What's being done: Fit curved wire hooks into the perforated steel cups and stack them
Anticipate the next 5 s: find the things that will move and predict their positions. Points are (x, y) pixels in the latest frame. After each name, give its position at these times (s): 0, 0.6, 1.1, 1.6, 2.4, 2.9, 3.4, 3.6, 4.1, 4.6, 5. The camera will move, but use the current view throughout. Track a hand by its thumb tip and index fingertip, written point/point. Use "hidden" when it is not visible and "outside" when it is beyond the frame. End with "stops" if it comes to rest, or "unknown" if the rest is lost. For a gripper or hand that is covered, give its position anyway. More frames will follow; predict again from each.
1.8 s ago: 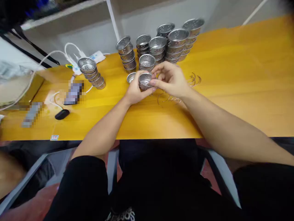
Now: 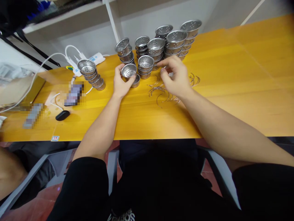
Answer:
perforated steel cup: (170, 74) (170, 74) (170, 74) (168, 73) (148, 80) (146, 81) (145, 82) (146, 81) (143, 81) (142, 77) (146, 81)
short stack of steel cups: (135, 82) (134, 82) (131, 81) (129, 80) (127, 83) stops
curved wire hook: hidden hidden hidden hidden hidden hidden (171, 81) (169, 76) (162, 70) (162, 73) (155, 76)
left hand: (136, 77)/(125, 65) (139, 82)/(128, 68) (137, 82)/(126, 69) (138, 76)/(129, 67) (153, 93)/(147, 68) (150, 90)/(146, 74) (150, 89)/(145, 74) (150, 90)/(145, 73) (152, 88)/(145, 69) (148, 86)/(141, 67) (153, 90)/(146, 74)
right hand: (154, 70)/(153, 67) (154, 71)/(152, 70) (153, 72)/(153, 72) (167, 68)/(175, 62) (143, 88)/(146, 66) (173, 88)/(179, 86) (174, 79)/(171, 81) (171, 74)/(167, 75) (161, 70)/(158, 69) (156, 67)/(157, 68) (148, 74)/(152, 77)

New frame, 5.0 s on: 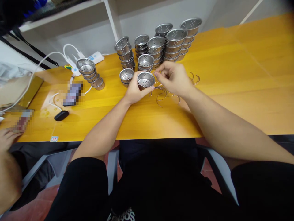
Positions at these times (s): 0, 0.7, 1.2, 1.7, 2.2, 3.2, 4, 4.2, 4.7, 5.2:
perforated steel cup: (146, 80) (150, 84) (145, 82) (147, 83) (146, 83) (142, 74) (125, 70) (125, 71) (128, 71) (129, 70)
curved wire hook: (155, 75) (153, 79) (150, 80) (151, 81) (150, 78) hidden hidden hidden hidden hidden
left hand: (153, 89)/(146, 73) (158, 95)/(150, 74) (152, 89)/(149, 78) (154, 91)/(149, 77) (154, 90)/(148, 75) (151, 83)/(138, 62) (133, 72)/(119, 66) (133, 73)/(119, 67) (135, 77)/(122, 65) (136, 76)/(125, 63)
right hand: (148, 73)/(152, 76) (148, 77)/(152, 79) (148, 83)/(151, 82) (149, 90)/(153, 84) (148, 84)/(150, 76) (151, 78)/(150, 64) (151, 76)/(150, 69) stops

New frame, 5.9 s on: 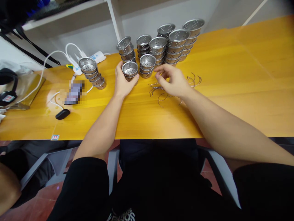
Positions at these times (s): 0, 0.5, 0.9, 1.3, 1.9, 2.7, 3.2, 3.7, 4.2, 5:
perforated steel cup: (147, 61) (148, 61) (154, 66) (155, 67) (157, 61) (147, 80) (148, 80) (148, 79) stops
stack of nested steel cups: (147, 71) (147, 68) (150, 73) (150, 73) (150, 66) stops
left hand: (138, 76)/(122, 62) (155, 85)/(157, 80) (152, 90)/(153, 86) (152, 90)/(154, 86) (150, 90)/(152, 84) (155, 87)/(147, 67) (152, 86)/(144, 65) (150, 88)/(145, 68) (154, 91)/(146, 74) (150, 89)/(145, 70)
right hand: (152, 78)/(151, 72) (147, 85)/(143, 64) (150, 76)/(148, 72) (150, 76)/(152, 75) (155, 68)/(153, 66) (151, 81)/(150, 76) (155, 89)/(157, 88) (157, 85)/(158, 86) (159, 85)/(160, 84) (156, 84)/(159, 84)

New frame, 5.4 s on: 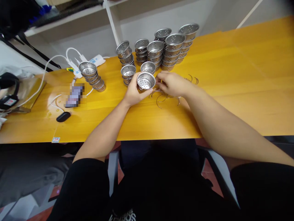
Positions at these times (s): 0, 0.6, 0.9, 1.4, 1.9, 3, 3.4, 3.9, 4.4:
left hand: (151, 92)/(145, 74) (152, 94)/(145, 76) (152, 94)/(146, 76) (152, 94)/(146, 77) (152, 92)/(144, 75) (146, 91)/(139, 72) (151, 94)/(143, 74) stops

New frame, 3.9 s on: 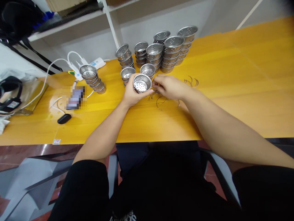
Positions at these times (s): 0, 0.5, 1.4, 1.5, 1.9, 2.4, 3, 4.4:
curved wire hook: hidden hidden (154, 82) (153, 82) (156, 77) (156, 74) (150, 75) (149, 82)
right hand: (153, 88)/(155, 88) (154, 88)/(156, 88) (153, 84)/(152, 86) (154, 84)/(152, 86) (154, 83)/(155, 80) (152, 78)/(155, 76) (150, 79)/(150, 77) (145, 83)/(147, 81)

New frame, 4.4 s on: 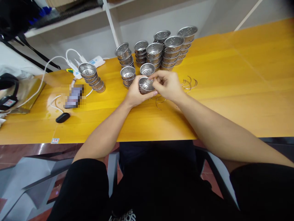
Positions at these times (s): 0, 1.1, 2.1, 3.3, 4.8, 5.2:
perforated steel cup: (147, 85) (144, 85) (143, 84) (126, 68) (107, 65) (107, 66)
short stack of steel cups: (128, 82) (128, 82) (128, 82) (128, 82) (111, 75) (110, 75)
left hand: (156, 95)/(147, 78) (151, 94)/(148, 80) (150, 92)/(145, 77) (133, 73)/(119, 62) (120, 74)/(98, 63) (133, 80)/(108, 61)
right hand: (145, 82)/(147, 81) (146, 90)/(152, 85) (147, 83)/(149, 81) (150, 83)/(145, 76) (146, 87)/(145, 86) (147, 87)/(145, 86)

